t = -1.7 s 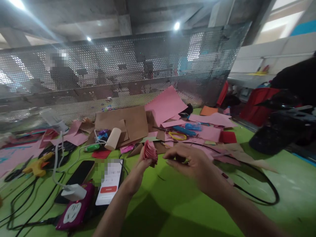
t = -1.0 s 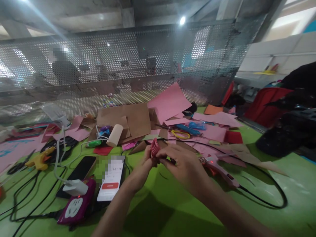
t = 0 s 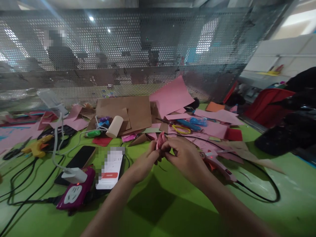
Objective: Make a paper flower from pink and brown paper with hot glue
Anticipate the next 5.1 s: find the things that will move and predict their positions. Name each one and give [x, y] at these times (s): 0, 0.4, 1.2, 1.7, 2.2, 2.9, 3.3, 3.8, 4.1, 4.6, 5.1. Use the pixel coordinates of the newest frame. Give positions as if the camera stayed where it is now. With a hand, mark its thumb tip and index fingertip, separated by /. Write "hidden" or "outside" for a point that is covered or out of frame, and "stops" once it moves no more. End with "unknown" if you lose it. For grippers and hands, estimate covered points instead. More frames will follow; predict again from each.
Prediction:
left hand: [160, 150]/[162, 151] [162, 144]/[162, 149] [161, 145]/[163, 148] [161, 145]/[161, 149] [161, 144]/[165, 145] stops
right hand: [165, 151]/[162, 153] [162, 152]/[162, 154] [163, 153]/[162, 157] [162, 155]/[163, 157] [163, 155]/[163, 160] [167, 154]/[164, 151] stops

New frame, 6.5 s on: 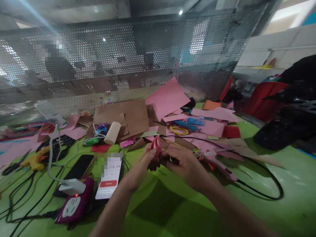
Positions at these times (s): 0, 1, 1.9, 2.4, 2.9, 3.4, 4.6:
right hand: [162, 160]/[157, 162] [161, 163]/[159, 157] [164, 160]/[160, 156] [164, 159]/[160, 159] [166, 158]/[162, 162] [165, 164]/[161, 166] [162, 167]/[162, 160]

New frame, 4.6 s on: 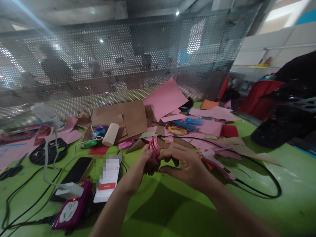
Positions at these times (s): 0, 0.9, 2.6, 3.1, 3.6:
right hand: [160, 168]/[160, 161] [159, 167]/[159, 165] [163, 161]/[159, 159] [159, 165]/[159, 163] [159, 163]/[161, 166]

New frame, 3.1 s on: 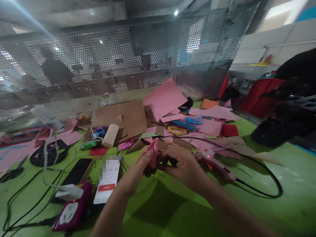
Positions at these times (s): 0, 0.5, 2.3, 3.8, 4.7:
folded pink and brown paper flower: [153, 155] [154, 155] [155, 148] [157, 140] [162, 143]
left hand: [152, 150]/[158, 152] [149, 149]/[156, 158] [151, 148]/[152, 143] [162, 154]/[157, 145] [161, 155]/[158, 145]
right hand: [159, 165]/[158, 164] [158, 164]/[160, 167] [156, 161]/[154, 153] [168, 152]/[162, 148] [165, 157]/[165, 155]

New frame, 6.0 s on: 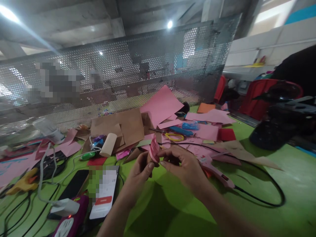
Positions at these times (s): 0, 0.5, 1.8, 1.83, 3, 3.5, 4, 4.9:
folded pink and brown paper flower: [154, 151] [154, 151] [155, 153] [155, 153] [155, 151] [154, 152] [154, 153] [149, 157]
left hand: [155, 161]/[154, 154] [155, 162]/[154, 154] [155, 163]/[154, 155] [156, 163]/[154, 155] [155, 163]/[157, 158] [154, 163]/[157, 160] [152, 163]/[157, 160] [153, 162]/[155, 163]
right hand: [162, 161]/[158, 156] [161, 162]/[158, 158] [158, 166]/[155, 165] [158, 166]/[155, 165] [164, 160]/[160, 158] [163, 160]/[160, 161] [163, 160]/[160, 162] [161, 168]/[157, 171]

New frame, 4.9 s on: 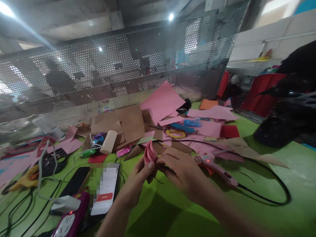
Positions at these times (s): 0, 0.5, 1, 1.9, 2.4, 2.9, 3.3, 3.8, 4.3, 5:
pink hot glue gun: [210, 162] [210, 162] [210, 162] [210, 162] [211, 159] [212, 156] [199, 161] [187, 161] [182, 163] [182, 164]
left hand: [154, 160]/[157, 161] [152, 161]/[156, 154] [151, 159]/[154, 156] [151, 159]/[156, 155] [151, 163]/[154, 165] [150, 164]/[154, 162] [149, 162]/[152, 160] [149, 161]/[153, 156] [149, 161]/[153, 158] [149, 162]/[153, 161]
right hand: [162, 166]/[158, 169] [159, 167]/[157, 171] [166, 162]/[163, 164] [185, 167]/[179, 163] unknown

